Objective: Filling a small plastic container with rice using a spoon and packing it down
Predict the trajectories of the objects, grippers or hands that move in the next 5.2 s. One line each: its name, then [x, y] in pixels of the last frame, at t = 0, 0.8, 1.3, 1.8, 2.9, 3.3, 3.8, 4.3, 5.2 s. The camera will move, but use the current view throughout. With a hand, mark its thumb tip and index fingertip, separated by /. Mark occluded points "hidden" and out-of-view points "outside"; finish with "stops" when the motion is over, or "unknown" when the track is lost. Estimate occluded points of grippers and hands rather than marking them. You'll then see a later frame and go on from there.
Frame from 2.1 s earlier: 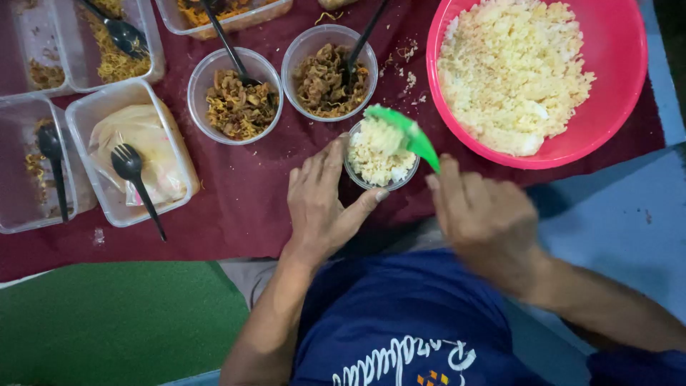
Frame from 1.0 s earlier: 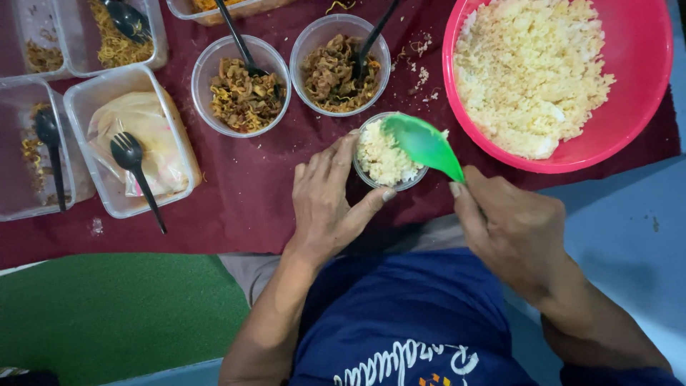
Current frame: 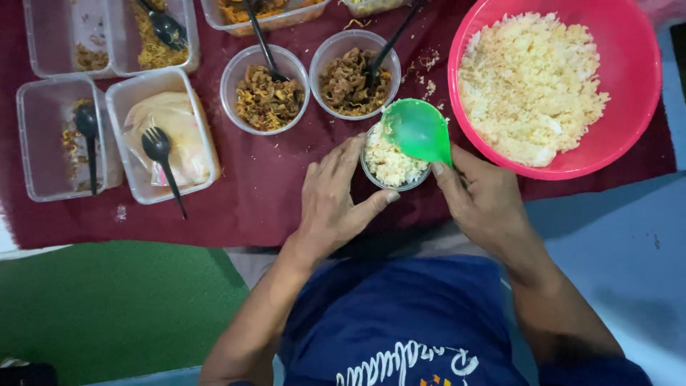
green plastic rice spoon: [423, 134] [375, 154] [371, 164] [377, 158] [359, 166] [356, 167] [363, 165] [356, 161] [356, 164]
small clear plastic cup of rice: [396, 157] [344, 170] [344, 171] [341, 170] [346, 169] [347, 169] [349, 168] [348, 166] [337, 175]
left hand: [394, 196]/[364, 135] [353, 209]/[307, 149] [355, 214]/[314, 146] [356, 213]/[316, 135] [356, 213]/[315, 142] [356, 211]/[316, 144] [355, 211]/[319, 144] [356, 210]/[320, 142] [353, 224]/[309, 139]
right hand: [438, 164]/[427, 154] [401, 179]/[396, 164] [396, 183]/[392, 170] [398, 190]/[389, 162] [390, 197]/[379, 156] [393, 198]/[381, 166] [420, 196]/[378, 176] [403, 183]/[372, 173] [392, 195]/[373, 177]

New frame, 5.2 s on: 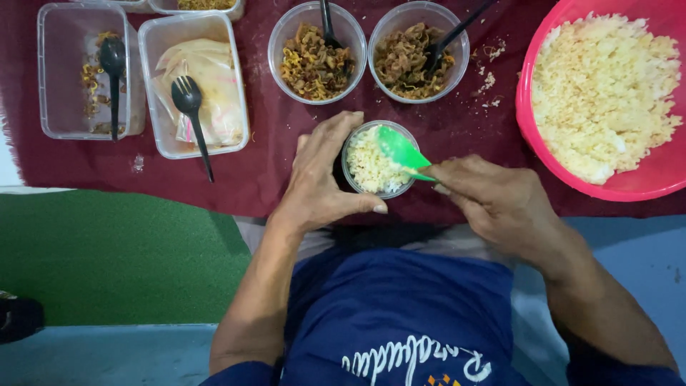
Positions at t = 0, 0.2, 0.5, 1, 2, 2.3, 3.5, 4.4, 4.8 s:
green plastic rice spoon: [404, 151] [396, 161] [391, 164] [390, 161] [398, 150] [401, 148] [407, 135] [417, 139] [402, 151]
small clear plastic cup of rice: [381, 160] [381, 159] [380, 159] [382, 159] [387, 152] [387, 150] [395, 141] [398, 149] [397, 150]
left hand: [388, 213]/[358, 116] [384, 211]/[355, 118] [384, 211]/[360, 122] [384, 205]/[362, 121] [377, 193]/[357, 123] [381, 199]/[357, 119] [374, 182]/[354, 120] [365, 167]/[362, 126] [368, 171]/[362, 129]
right hand: [438, 190]/[422, 167] [457, 191]/[417, 172] [448, 195]/[413, 171] [446, 191]/[404, 170] [452, 191]/[413, 163] [453, 187]/[413, 161] [440, 176]/[422, 149] [447, 184]/[427, 158] [448, 195]/[417, 164]

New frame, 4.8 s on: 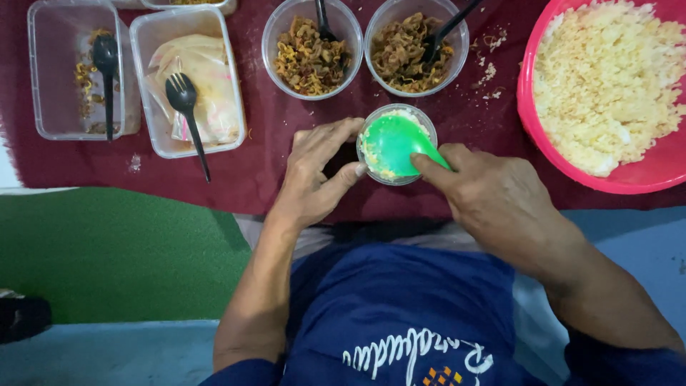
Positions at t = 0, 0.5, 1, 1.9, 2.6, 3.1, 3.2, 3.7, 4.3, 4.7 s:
green plastic rice spoon: [402, 146] [404, 138] [400, 152] [403, 147] [423, 133] [409, 142] [405, 144] [415, 129] [407, 144] [399, 146]
left hand: [366, 167]/[360, 124] [366, 166]/[359, 123] [356, 154]/[361, 125] [379, 191]/[364, 125] [373, 175]/[360, 121] [375, 176]/[364, 124] [374, 175]/[365, 125] [379, 182]/[364, 125] [382, 194]/[360, 119] [379, 193]/[360, 121]
right hand: [449, 189]/[417, 158] [449, 186]/[419, 152] [432, 194]/[413, 168] [439, 188]/[417, 163] [449, 176]/[436, 152] [444, 182]/[421, 157] [442, 183]/[416, 159] [440, 171]/[427, 149] [442, 186]/[422, 162] [454, 183]/[416, 157]

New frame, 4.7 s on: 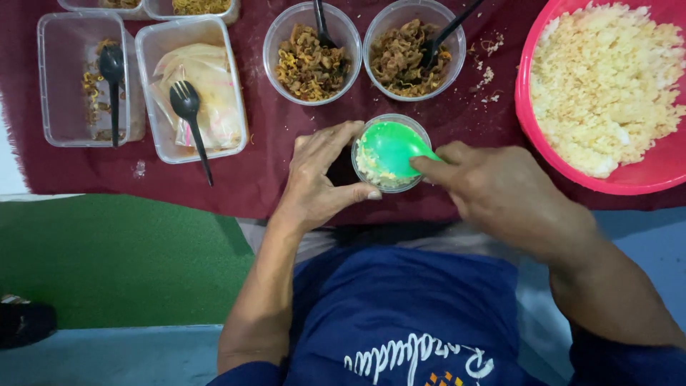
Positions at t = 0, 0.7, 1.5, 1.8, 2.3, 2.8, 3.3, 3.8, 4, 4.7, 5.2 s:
green plastic rice spoon: [398, 150] [401, 150] [398, 150] [400, 145] [412, 139] [402, 145] [397, 151] [389, 158] [392, 159] [402, 145] [392, 146]
left hand: [379, 196]/[359, 126] [375, 182]/[358, 125] [377, 186]/[361, 127] [375, 181]/[361, 125] [380, 192]/[358, 124] [380, 189]/[360, 126] [382, 192]/[359, 124] [384, 199]/[358, 120] [390, 211]/[364, 120] [397, 205]/[365, 121] [396, 203]/[365, 122]
right hand: [453, 186]/[414, 161] [435, 188]/[416, 165] [455, 181]/[416, 162] [442, 182]/[415, 160] [448, 175]/[427, 155] [453, 176]/[418, 159] [438, 192]/[415, 166] [419, 196]/[404, 175] [420, 200]/[410, 170] [452, 171]/[425, 161] [445, 171]/[421, 165]

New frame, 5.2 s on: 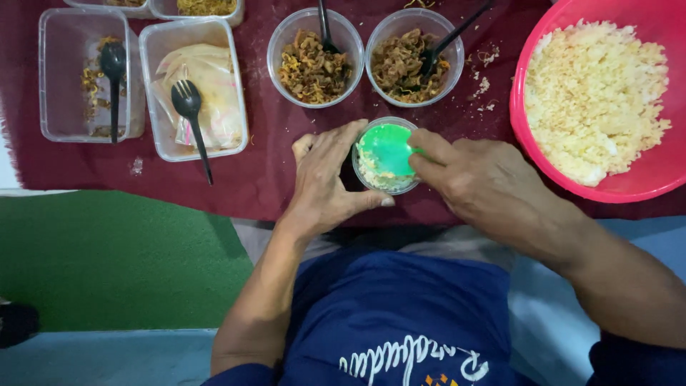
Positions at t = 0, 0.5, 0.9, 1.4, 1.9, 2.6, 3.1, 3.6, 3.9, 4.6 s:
green plastic rice spoon: [391, 149] [396, 148] [402, 144] [388, 149] [391, 147] [400, 144] [388, 146] [404, 141] [392, 147] [390, 152]
right hand: [443, 175]/[420, 168] [433, 173]/[414, 160] [428, 178]/[422, 153] [432, 170]/[406, 160] [431, 174]/[405, 163] [441, 172]/[411, 157] [429, 175]/[402, 162] [426, 177]/[416, 157] [437, 174]/[406, 161] [413, 186]/[404, 167]

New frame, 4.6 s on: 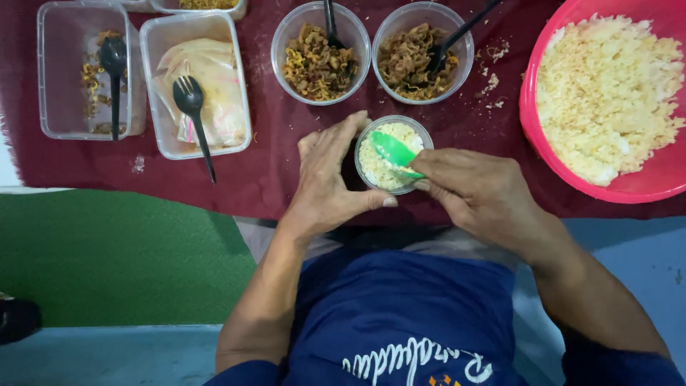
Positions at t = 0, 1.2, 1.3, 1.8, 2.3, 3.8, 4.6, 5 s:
right hand: [418, 186]/[409, 167] [427, 178]/[416, 163] [430, 174]/[415, 161] [437, 177]/[410, 166] [421, 178]/[409, 164] [417, 190]/[408, 171] [436, 177]/[421, 168] [428, 174]/[410, 161]

